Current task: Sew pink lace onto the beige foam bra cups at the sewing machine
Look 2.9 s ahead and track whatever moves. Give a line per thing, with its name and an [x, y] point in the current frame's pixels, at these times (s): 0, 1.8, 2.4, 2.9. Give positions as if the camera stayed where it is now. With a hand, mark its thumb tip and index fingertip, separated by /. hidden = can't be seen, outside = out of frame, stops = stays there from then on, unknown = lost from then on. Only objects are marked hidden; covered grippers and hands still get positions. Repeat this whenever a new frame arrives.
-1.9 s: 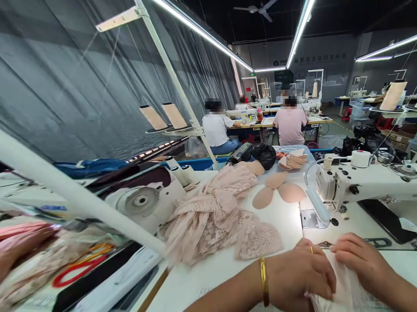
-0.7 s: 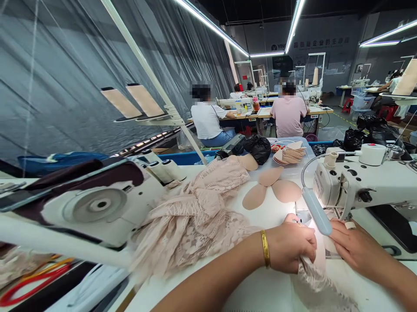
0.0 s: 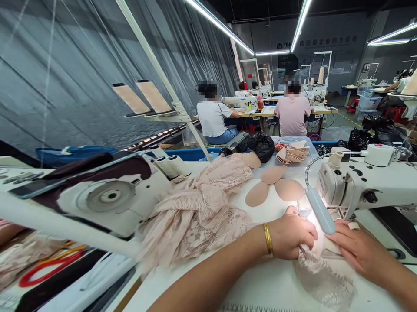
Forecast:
pink lace piece with foam cup: [323, 264] [321, 236] [320, 232] [320, 227]
left hand: [305, 249]/[305, 255] [310, 236]/[313, 236] [307, 248]/[310, 243] [307, 237]/[309, 239]
right hand: [339, 244]/[321, 239] [341, 231]/[329, 223] [341, 234]/[331, 240] [341, 232]/[321, 223]

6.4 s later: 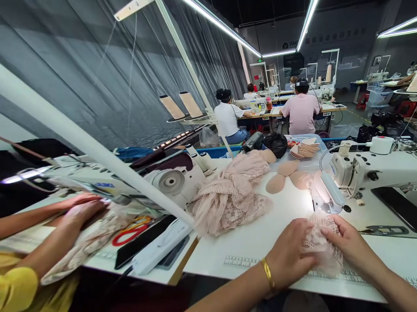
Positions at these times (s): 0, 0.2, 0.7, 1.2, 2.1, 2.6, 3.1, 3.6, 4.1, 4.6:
pink lace piece: [323, 243] [316, 241] [306, 242] [310, 233] [312, 235] [318, 255] [302, 204] [301, 205] [301, 204] [305, 194]
beige oval foam pad: [302, 179] [302, 179] [302, 179] [302, 179] [293, 194] [318, 253] [313, 218] hidden hidden hidden
left hand: [321, 261]/[311, 230] [300, 217]/[294, 229] [304, 223]/[301, 215] [298, 194]/[295, 188] [297, 187]/[293, 187] [339, 244]/[330, 223] [310, 230]/[310, 234] [319, 219]/[317, 224] [323, 219]/[319, 221] [326, 216]/[323, 213]
right hand: [322, 225]/[317, 220] [325, 222]/[318, 222] [314, 241]/[315, 226] [324, 209]/[328, 223] [334, 209]/[326, 216] [334, 239]/[327, 223] [329, 223]/[317, 223] [342, 222]/[328, 221] [341, 221]/[331, 223] [341, 217]/[335, 222]

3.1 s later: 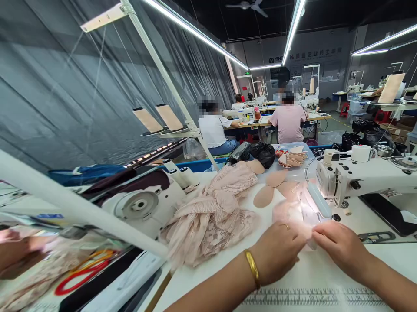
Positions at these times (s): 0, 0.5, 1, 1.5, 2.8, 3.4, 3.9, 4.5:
pink lace piece: [291, 218] [291, 219] [290, 219] [294, 207] [285, 207] [288, 228] stops
beige oval foam pad: [304, 232] hidden hidden hidden hidden hidden hidden [301, 242]
left hand: [301, 247]/[301, 251] [311, 231]/[309, 237] [315, 231]/[311, 234] [317, 227]/[315, 224] [302, 217]/[309, 215] [321, 198]/[325, 188] [335, 245]/[330, 247] [342, 264]/[337, 264]
right hand: [320, 236]/[308, 237] [333, 232]/[320, 233] [333, 231]/[323, 234] [332, 227]/[327, 232] [326, 227]/[325, 230] [316, 228]/[313, 223] [321, 223]/[319, 225] [343, 222]/[332, 219]

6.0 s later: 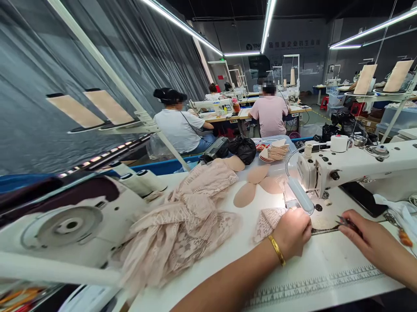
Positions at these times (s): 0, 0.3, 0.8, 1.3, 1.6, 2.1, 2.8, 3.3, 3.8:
dark metal thread snips: [347, 223] [316, 225] [331, 216] [347, 207] stops
left hand: [307, 226]/[305, 232] [307, 227]/[308, 231] [296, 209]/[298, 213] [297, 207]/[301, 212] stops
right hand: [342, 225]/[343, 225] [317, 226]/[323, 231] [313, 204]/[314, 207] [304, 206]/[306, 208] [305, 206]/[307, 208] [307, 204]/[309, 209] [307, 205]/[308, 207] [304, 203]/[311, 211] [303, 206]/[310, 211]

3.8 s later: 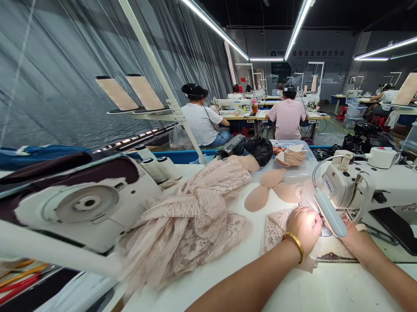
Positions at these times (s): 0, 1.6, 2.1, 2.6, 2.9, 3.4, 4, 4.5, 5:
pink lace piece: [276, 229] [276, 229] [276, 229] [276, 229] [279, 234] [288, 232] [286, 236] stops
beige oval foam pad: [303, 262] [303, 262] [303, 262] [303, 262] [294, 253] [308, 243] [314, 250] [318, 253] [319, 253]
right hand: [324, 223]/[331, 230] [323, 223]/[326, 225] [324, 222]/[327, 224] [324, 224]/[329, 229] [343, 233]/[346, 233] [346, 246]/[336, 237] [334, 264]/[320, 268] [341, 270]/[330, 280] [339, 266]/[324, 266]

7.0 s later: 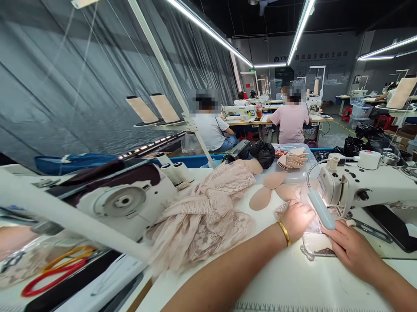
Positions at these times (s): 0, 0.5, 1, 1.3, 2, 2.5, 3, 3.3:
pink lace piece: [290, 211] [295, 242] [311, 284] [307, 277] [309, 265] [332, 280] [341, 273] [342, 272]
beige oval foam pad: hidden [305, 249] [316, 285] [313, 277] [315, 269] [323, 254] [332, 254] [334, 256]
left hand: [308, 222]/[311, 221] [320, 307]/[321, 285] [305, 290]/[310, 253] [301, 261]/[306, 251] [306, 247]/[309, 239] [314, 280]/[314, 283] [326, 274]/[326, 277] [330, 275]/[332, 279]
right hand: [333, 239]/[324, 242] [314, 256]/[313, 236] [341, 256]/[324, 237] [327, 282]/[331, 240] [329, 286]/[332, 243] [329, 239]/[322, 251] [335, 237]/[326, 246] [335, 237]/[327, 243]

